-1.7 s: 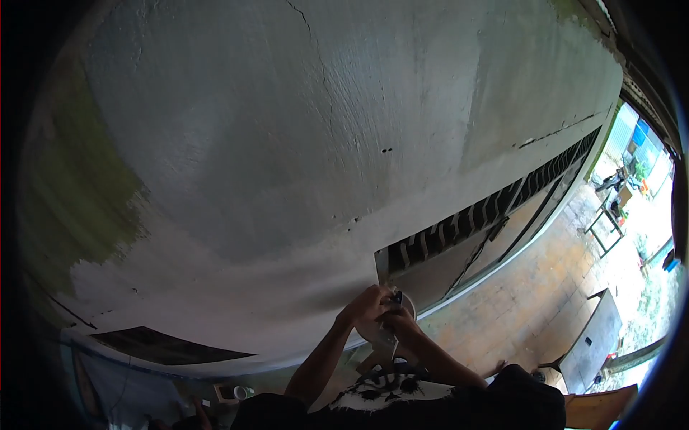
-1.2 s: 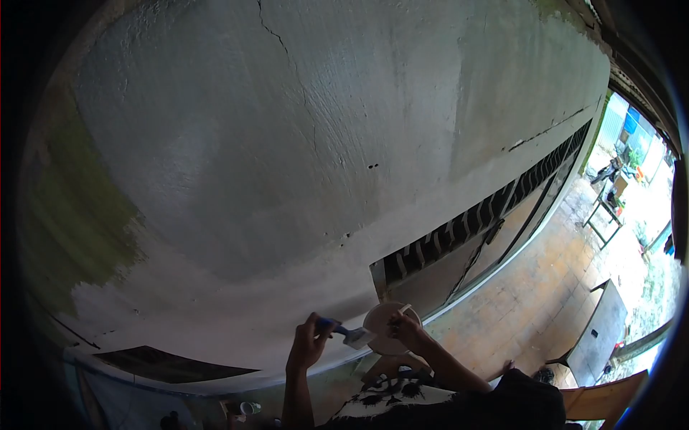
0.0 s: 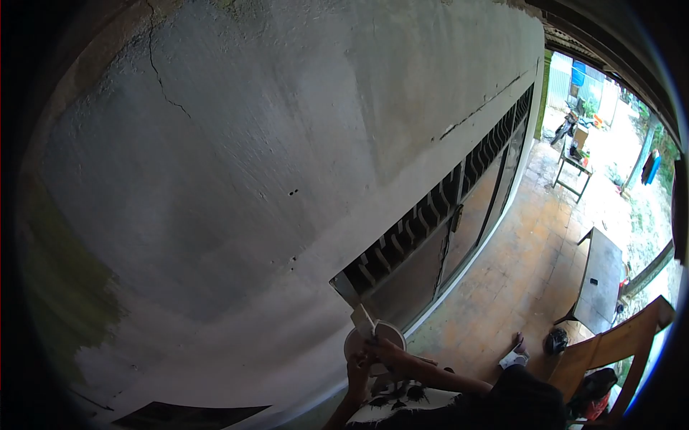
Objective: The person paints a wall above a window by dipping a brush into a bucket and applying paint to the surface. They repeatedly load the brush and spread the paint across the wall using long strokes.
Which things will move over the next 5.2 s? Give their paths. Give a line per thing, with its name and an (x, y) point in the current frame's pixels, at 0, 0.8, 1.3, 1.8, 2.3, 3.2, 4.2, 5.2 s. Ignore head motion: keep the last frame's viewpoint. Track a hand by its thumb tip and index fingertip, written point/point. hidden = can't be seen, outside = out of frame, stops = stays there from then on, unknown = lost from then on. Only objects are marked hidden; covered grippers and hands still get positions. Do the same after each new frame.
small white paint bucket: (372, 346) (395, 342) (399, 349) (398, 351) (371, 332) (375, 336) (365, 334) (360, 327)
paintbrush with blue handle: (368, 328) (385, 312) (396, 322) (404, 297) (410, 287) hidden (384, 292) (391, 316)
left hand: (371, 355)/(368, 352) (379, 336)/(387, 328) (385, 345)/(396, 330) (378, 334)/(375, 340) (350, 319)/(358, 313) (357, 305)/(364, 301) (343, 309)/(343, 310) (339, 310)/(339, 311)
right hand: (368, 340)/(362, 346) (386, 343)/(379, 330) (406, 333)/(402, 333) (425, 308)/(426, 309) (429, 280)/(432, 274) (372, 313)/(364, 307) (414, 291)/(409, 286) (418, 314)/(407, 312)

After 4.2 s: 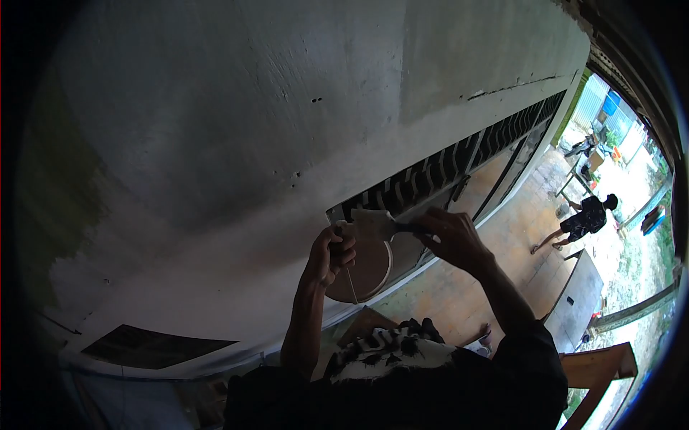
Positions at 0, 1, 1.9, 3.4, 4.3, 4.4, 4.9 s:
small white paint bucket: (357, 269) (352, 262) (349, 266) (336, 276) (329, 273) (331, 273) (335, 266)
paintbrush with blue handle: (388, 226) (386, 258) (450, 25) (428, 49) (422, 156) (427, 168) (445, 15)
left hand: (340, 237)/(339, 238) (334, 239)/(334, 240) (319, 243)/(323, 240) (306, 259)/(309, 255) (304, 258)/(308, 254) (304, 259)/(308, 255) (306, 254)/(309, 247)
right hand: (419, 233)/(416, 225) (413, 262)/(403, 257) (461, 62)/(461, 38) (446, 78)/(441, 62) (441, 166)/(440, 164) (443, 170)/(443, 169) (463, 45)/(458, 34)

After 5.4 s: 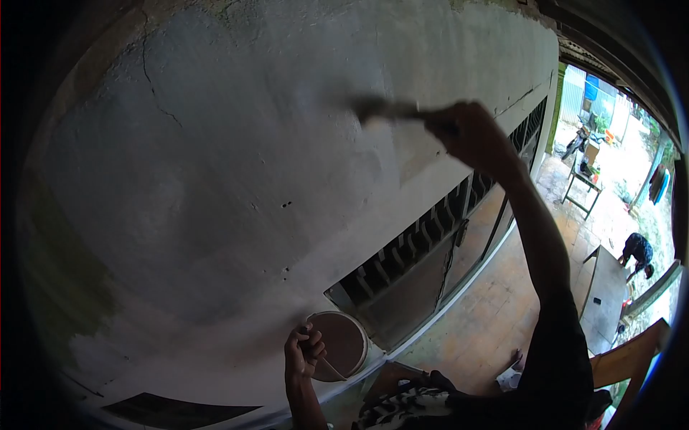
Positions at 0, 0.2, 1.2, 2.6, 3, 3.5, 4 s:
paintbrush with blue handle: (396, 110) (398, 31) (395, 47) (417, 270) (351, 325) hidden hidden
right hand: (434, 126)/(425, 116) (428, 65)/(417, 47) (424, 78)/(411, 56) (430, 290)/(432, 275) (384, 318)/(370, 317) (334, 332)/(328, 328) (333, 338)/(313, 331)

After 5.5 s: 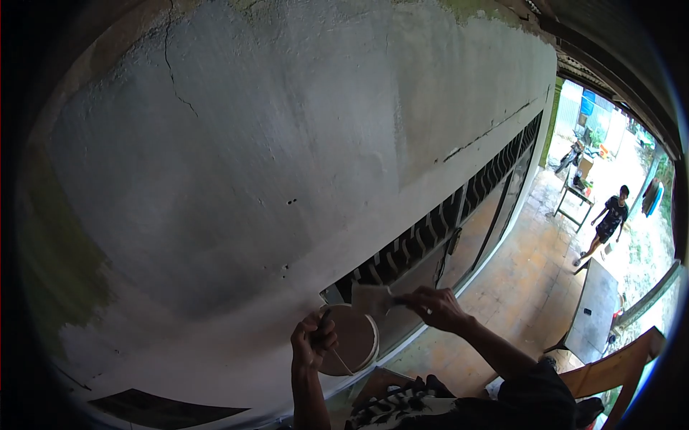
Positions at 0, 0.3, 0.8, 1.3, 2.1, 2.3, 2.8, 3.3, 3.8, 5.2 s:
small white paint bucket: (344, 339) (345, 338) (329, 340) (327, 346) (329, 353) (328, 350) (325, 357) (325, 348) (334, 354) (349, 343)
paintbrush with blue handle: (385, 300) (423, 107) (412, 44) (428, 204) (418, 85) (418, 188) (407, 30) (419, 197) (405, 14) (430, 181)
left hand: (314, 324)/(323, 319) (310, 324)/(318, 322) (299, 332)/(309, 325) (297, 340)/(308, 333) (296, 345)/(307, 337) (297, 343)/(305, 338) (292, 346)/(304, 338) (294, 343)/(302, 337) (300, 342)/(309, 333) (312, 335)/(324, 328)
right hand: (413, 304)/(403, 297) (447, 139)/(441, 115) (432, 69)/(427, 51) (446, 210)/(438, 203) (441, 107)/(434, 93) (436, 203)/(434, 204) (445, 43)/(443, 37) (435, 209)/(434, 208) (434, 22)/(430, 14) (444, 205)/(437, 188)

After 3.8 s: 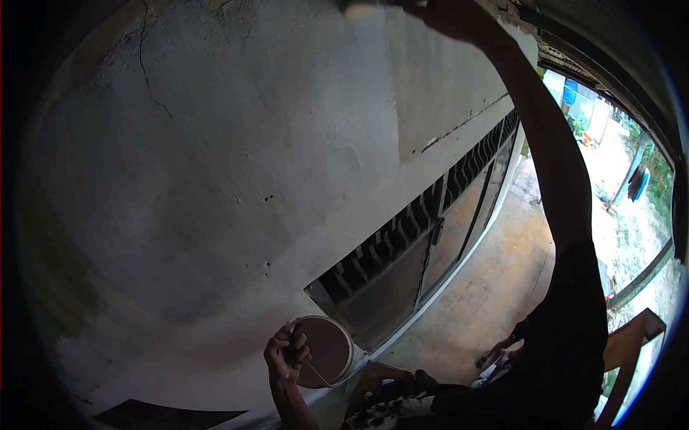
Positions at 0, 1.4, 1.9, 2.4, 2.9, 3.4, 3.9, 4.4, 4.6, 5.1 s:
small white paint bucket: (320, 350) (335, 338) (329, 339) (307, 347) (295, 358) (292, 356) (293, 352) (296, 346) (299, 345) (313, 333)
paintbrush with blue handle: (377, 4) (409, 171) (383, 274) (311, 319) (313, 325) (317, 330) (313, 293) (308, 248) (331, 310) (358, 322)
left hand: (285, 340)/(294, 331) (297, 332)/(308, 325) (299, 329)/(310, 321) (282, 327)/(301, 315) (275, 333)/(291, 325) (272, 334)/(291, 324) (270, 328)/(282, 323) (268, 318)/(280, 313) (270, 316)/(282, 311) (288, 312)/(299, 310)
right hand: (406, 11)/(403, 4) (424, 194)/(416, 178) (414, 277)/(407, 265) (330, 324)/(331, 322) (302, 335)/(298, 328) (337, 326)/(334, 319) (351, 295)/(342, 283) (365, 256)/(357, 240) (369, 319)/(360, 311) (393, 319)/(378, 316)

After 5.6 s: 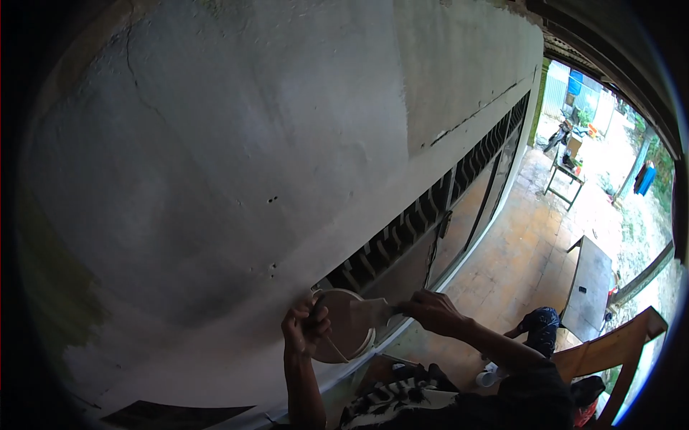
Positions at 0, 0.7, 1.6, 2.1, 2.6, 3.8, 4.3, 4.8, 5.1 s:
paintbrush with blue handle: (381, 312) (427, 10) (441, 167) (436, 27) (428, 180) (415, 14) (429, 189) (437, 28) (438, 171)
right hand: (412, 311)/(400, 305) (446, 36)/(441, 17) (457, 175)/(447, 168) (450, 44)/(444, 30) (446, 186)/(435, 183) (441, 21)/(440, 17) (441, 185)/(441, 180) (438, 30)/(434, 18) (453, 171)/(447, 164)

